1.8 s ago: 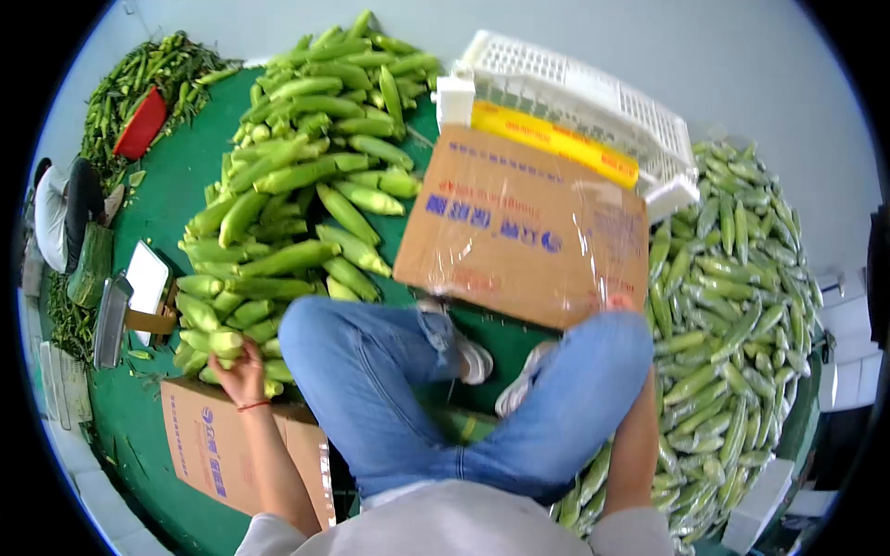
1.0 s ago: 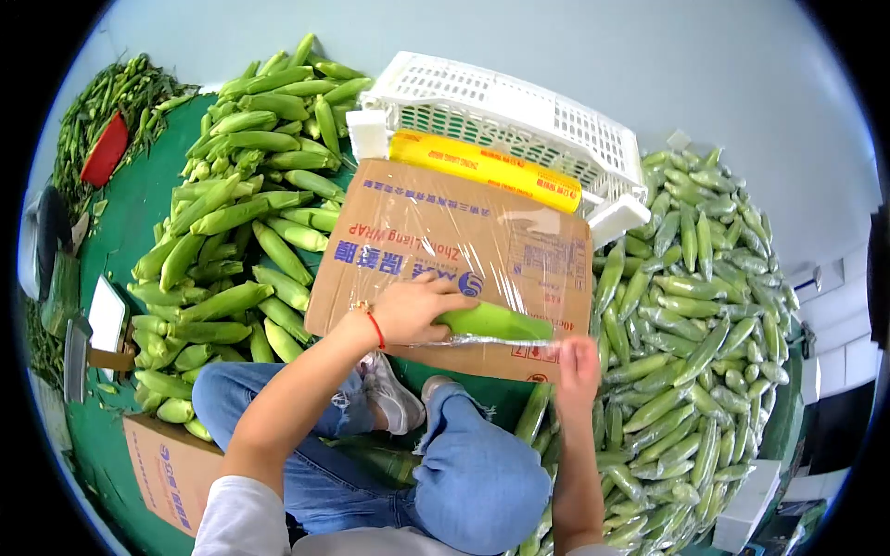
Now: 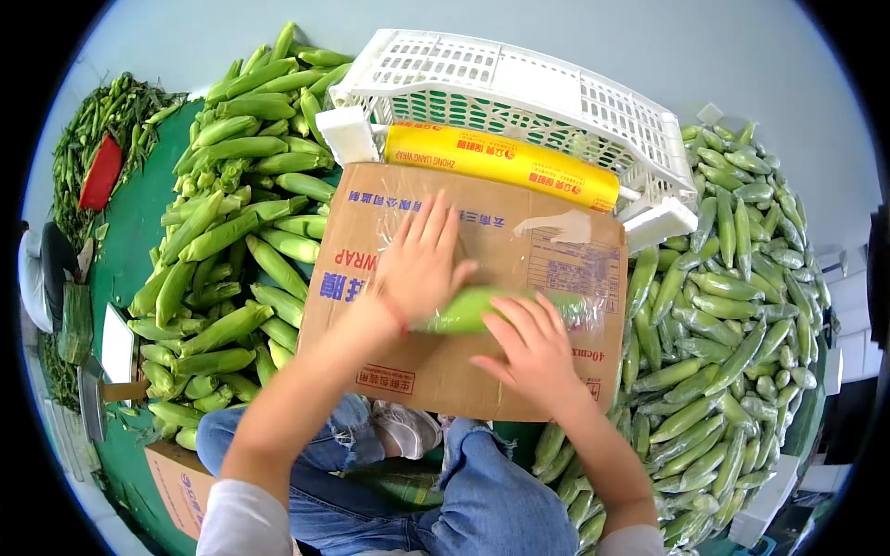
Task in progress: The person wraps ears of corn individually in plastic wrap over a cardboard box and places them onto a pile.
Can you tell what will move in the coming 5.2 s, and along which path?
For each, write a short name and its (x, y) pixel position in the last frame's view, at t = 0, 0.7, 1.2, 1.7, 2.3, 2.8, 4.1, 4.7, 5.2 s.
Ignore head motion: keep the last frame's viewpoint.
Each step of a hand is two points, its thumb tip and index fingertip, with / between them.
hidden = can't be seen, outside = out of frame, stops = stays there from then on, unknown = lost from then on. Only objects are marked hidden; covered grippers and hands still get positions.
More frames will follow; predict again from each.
ear of corn in green husk: (494, 310) (535, 395) (519, 404) (662, 398) hidden hidden hidden hidden hidden
ear of corn in green husk: (225, 328) (225, 328) (225, 328) (225, 328) (225, 328) (225, 328) (454, 330) (475, 371) (522, 417)
left hand: (469, 280)/(456, 219) (527, 331)/(547, 261) (413, 332)/(429, 330) (587, 442)/(629, 395) (422, 256)/(424, 236) (317, 390)/(311, 374) (377, 377)/(381, 361) (467, 356)/(459, 292) (500, 278)/(505, 221)
right hand: (482, 344)/(502, 313) (551, 365)/(497, 408) (590, 430)/(609, 379) (643, 411)/(642, 379) (610, 301)/(614, 283) (563, 400)/(563, 404) (506, 341)/(529, 319) (490, 360)/(517, 332) (546, 440)/(534, 408)

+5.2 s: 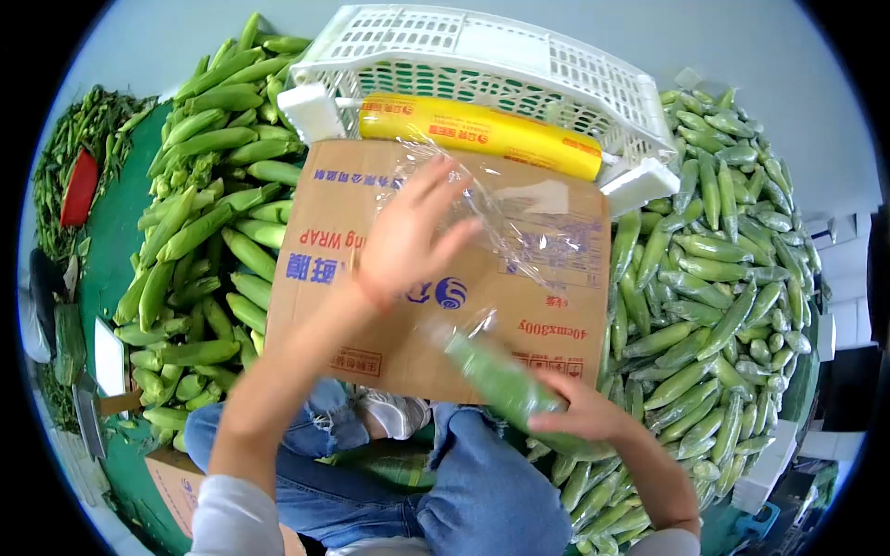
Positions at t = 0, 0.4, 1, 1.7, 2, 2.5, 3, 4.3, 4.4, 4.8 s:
ear of corn in green husk: (512, 389) (473, 376) (476, 375) hidden hidden hidden hidden hidden hidden hidden
ear of corn in green husk: (153, 295) (153, 295) (153, 295) (153, 295) (153, 295) (158, 286) (473, 325) (431, 314) (438, 378) (479, 367)
left hand: (469, 242)/(471, 183) (446, 248)/(447, 235) (489, 363)/(499, 368) (387, 230)/(388, 209) (314, 347)/(310, 344) (164, 306)/(146, 288) (412, 353)/(447, 313) (439, 233)/(442, 172) (444, 231)/(445, 176) (424, 307)/(457, 251)
right hand: (531, 411)/(517, 378) (539, 365)/(464, 361) (698, 398)/(687, 338) (603, 279)/(606, 255) (567, 341)/(567, 341) (541, 385)/(541, 384) (537, 394)/(539, 389) (453, 347)/(452, 289) (465, 405)/(457, 346) (508, 331)/(477, 429)

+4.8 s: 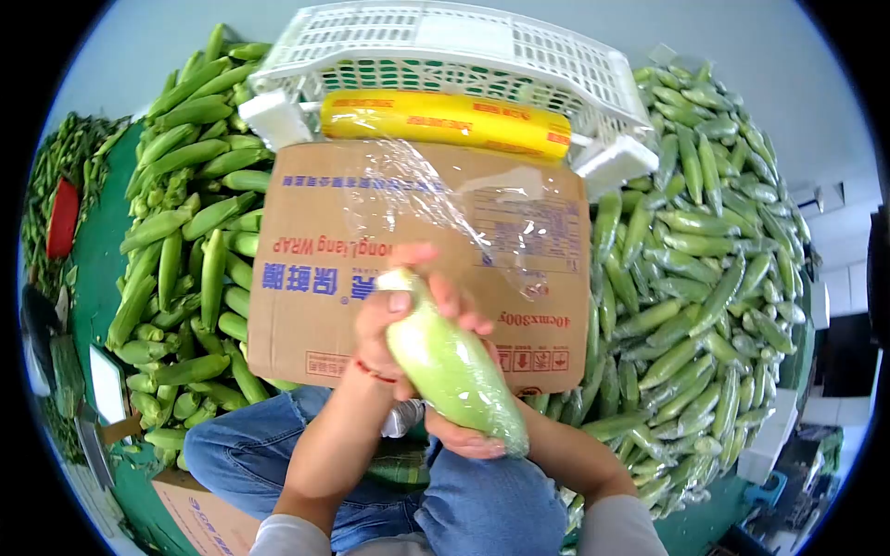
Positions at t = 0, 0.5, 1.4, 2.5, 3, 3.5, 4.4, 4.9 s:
ear of corn in green husk: (452, 368) (501, 363) hidden hidden hidden hidden hidden hidden
left hand: (390, 311)/(419, 252) (389, 318)/(407, 300) outside (366, 242)/(367, 231) (220, 329)/(208, 317) (280, 399)/(276, 385) (212, 440)/(219, 432) (199, 286)/(210, 273)
right hand: (484, 327)/(459, 429) (598, 361)/(589, 323) (730, 301)/(724, 288) (562, 275)/(558, 276) (539, 345)/(538, 344) (527, 337)/(525, 338) (511, 337)/(506, 330) (522, 344)/(511, 337)

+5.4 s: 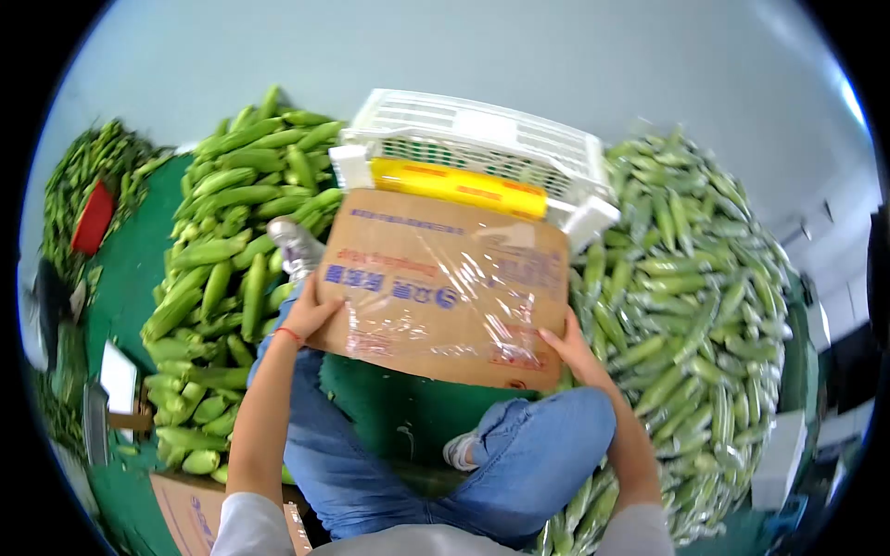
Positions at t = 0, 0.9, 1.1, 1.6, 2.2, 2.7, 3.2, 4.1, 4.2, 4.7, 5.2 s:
ear of corn in green husk: (218, 377) (218, 377) (218, 377) (218, 377) (218, 377) (223, 378) (380, 345) (432, 330) (425, 332) (443, 384) (428, 371)
printed cardboard box: (442, 288) (434, 299) (435, 301) (433, 310) stops
left hand: (339, 296)/(320, 271) (319, 319)/(304, 303) (321, 318)/(304, 296) (323, 333)/(296, 305) (347, 372)/(345, 366) (238, 366)/(242, 373) (329, 369)/(322, 337) (411, 349)/(401, 334) (393, 363)/(388, 353) (431, 394)/(423, 354) (431, 295)/(433, 251)
right hand: (544, 332)/(564, 301) (535, 341)/(552, 344) (536, 341)/(551, 348) (538, 351)/(549, 352) (512, 376)/(511, 378) (513, 380)/(513, 388) (504, 397)/(504, 390) (461, 325)/(472, 319) (462, 325)/(472, 320) (459, 361)/(476, 363) (432, 395)/(441, 357)

